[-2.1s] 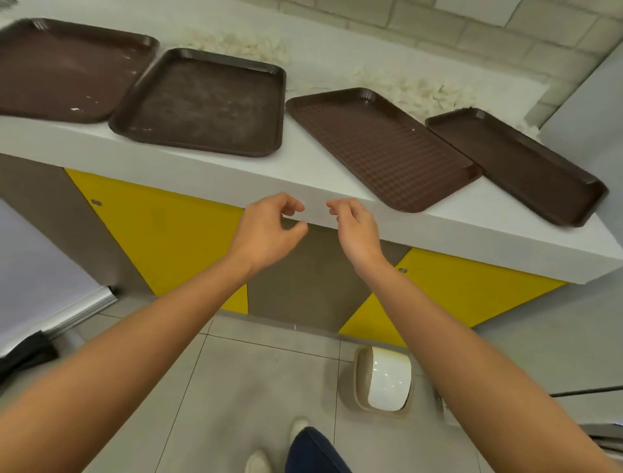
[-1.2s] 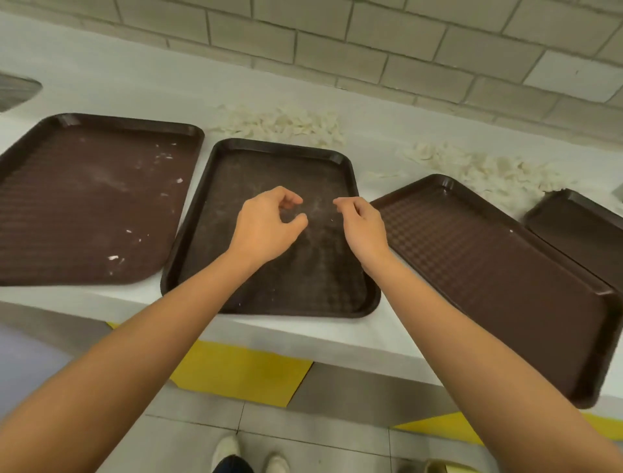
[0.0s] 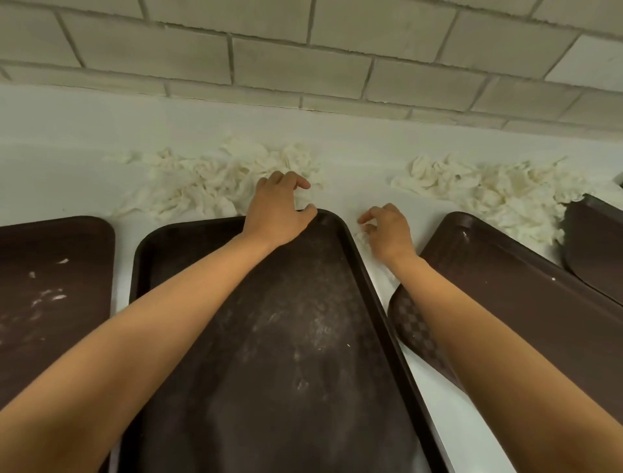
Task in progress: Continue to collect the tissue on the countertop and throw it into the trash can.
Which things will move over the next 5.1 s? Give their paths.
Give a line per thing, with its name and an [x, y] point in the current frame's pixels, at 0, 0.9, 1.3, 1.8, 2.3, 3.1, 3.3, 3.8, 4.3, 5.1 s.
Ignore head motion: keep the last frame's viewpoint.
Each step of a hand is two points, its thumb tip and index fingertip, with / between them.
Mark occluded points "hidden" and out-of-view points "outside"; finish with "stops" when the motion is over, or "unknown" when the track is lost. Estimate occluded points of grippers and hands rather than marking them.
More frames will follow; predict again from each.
long crumpled white tissue bunch: [273, 161] [263, 162] [268, 165] [324, 167] [311, 222] [347, 319] [367, 381] outside outside outside
small white tissue scrap: [363, 235] [373, 197] [374, 204] [371, 196] [365, 197] [392, 308] [420, 366] outside outside outside
left hand: [312, 202]/[306, 181] [326, 176]/[315, 168] [330, 163]/[317, 161] [336, 131]/[315, 155] [301, 137]/[298, 171] [336, 246]/[332, 294] [364, 307]/[359, 368] outside outside outside
right hand: [372, 223]/[361, 220] [368, 190]/[364, 192] [366, 195]/[364, 198] [362, 187]/[357, 189] [351, 185]/[349, 195] [389, 267]/[383, 275] [419, 322]/[410, 330] outside outside outside

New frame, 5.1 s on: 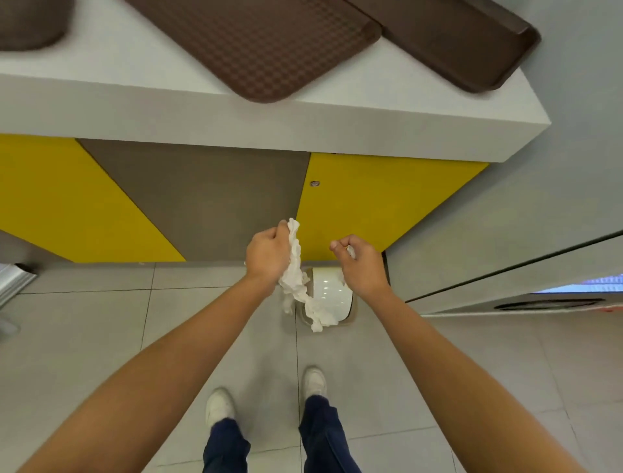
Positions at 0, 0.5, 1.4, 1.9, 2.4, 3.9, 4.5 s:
long crumpled white tissue bunch: [297, 278] [343, 292] [344, 300] [338, 306] hidden hidden hidden
small white tissue scrap: [349, 252] [377, 282] [358, 312] [343, 320] [329, 312] hidden hidden
white trash can swing lid: [331, 294] [331, 294] [335, 276] [330, 279] [332, 283] [334, 295] [334, 295]
left hand: [283, 221]/[287, 245] [326, 251]/[325, 275] [344, 299]/[341, 298] [331, 309]/[334, 301] [326, 320]/[328, 310] [322, 221]/[317, 202] [147, 40]/[140, 7]
right hand: [332, 240]/[334, 250] [363, 275]/[365, 283] [348, 304]/[348, 308] [345, 305]/[342, 307] [334, 311]/[330, 306] [342, 191]/[337, 189] [212, 14]/[209, 17]

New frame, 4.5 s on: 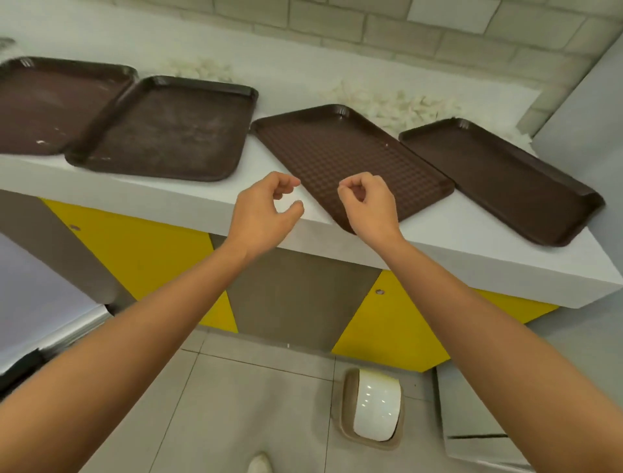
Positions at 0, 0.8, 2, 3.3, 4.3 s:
crumpled white tissue wad: [224, 74] [224, 74] [228, 71] [250, 54] [249, 58]
left hand: [300, 200]/[300, 181] [248, 91]/[246, 78] [214, 60]/[216, 51] [227, 66]/[225, 58] [237, 44]/[226, 56]
right hand: [342, 186]/[338, 185] [276, 89]/[279, 90] [219, 82]/[242, 74] [251, 56]/[259, 63] [249, 61]/[258, 66]

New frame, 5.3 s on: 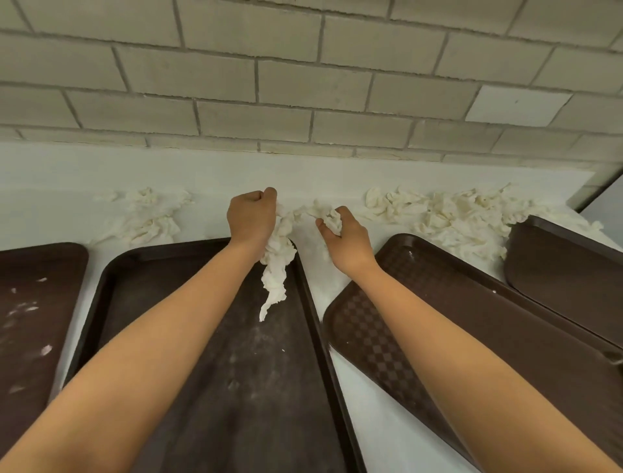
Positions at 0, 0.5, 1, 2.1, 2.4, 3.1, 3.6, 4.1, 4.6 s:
crumpled white tissue wad: [326, 216] [396, 279] [530, 408] outside outside outside outside hidden hidden
large crumpled white tissue bunch: [277, 258] [350, 345] outside outside outside outside outside outside outside
left hand: [271, 196]/[258, 212] [331, 265]/[327, 294] [425, 407]/[440, 466] outside outside outside outside outside outside
right hand: [320, 217]/[324, 220] [392, 280]/[393, 275] [530, 410]/[526, 406] outside outside outside outside outside outside

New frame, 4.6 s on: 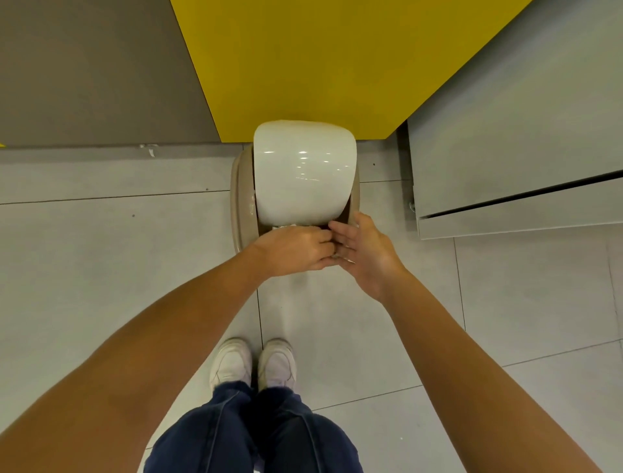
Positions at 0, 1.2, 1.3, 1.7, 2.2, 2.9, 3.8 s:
white trash can swing lid: [305, 173] [300, 203] [300, 203] [300, 203] [300, 203] [300, 203] hidden
left hand: [327, 260]/[319, 255] [270, 223]/[277, 199] [246, 217]/[254, 185] unknown
right hand: [350, 216]/[327, 227] [315, 207]/[301, 225] [315, 205]/[301, 218] unknown

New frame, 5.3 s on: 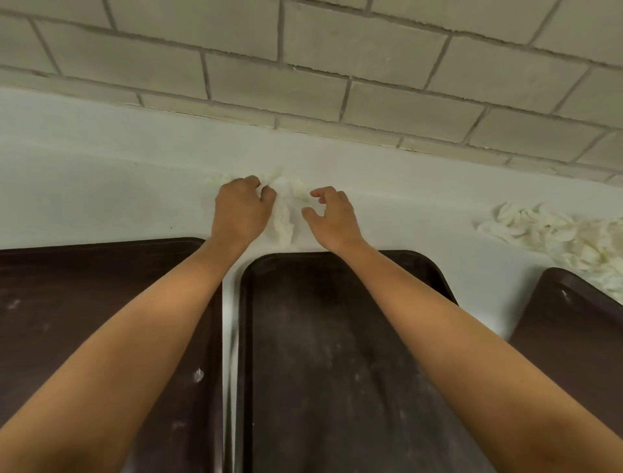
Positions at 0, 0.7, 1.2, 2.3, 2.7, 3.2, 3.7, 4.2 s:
twisted white tissue bunch: [279, 213] [266, 205] [279, 207] [469, 350] outside outside outside outside
small white tissue wad: [300, 190] [279, 185] [291, 188] [559, 360] outside outside outside outside
left hand: [263, 183]/[255, 203] [245, 176]/[240, 199] [256, 176]/[250, 198] [457, 329]/[459, 373] outside outside outside outside
right hand: [304, 206]/[312, 190] [259, 203]/[264, 184] [288, 187]/[299, 199] [532, 342]/[571, 388] outside outside outside outside

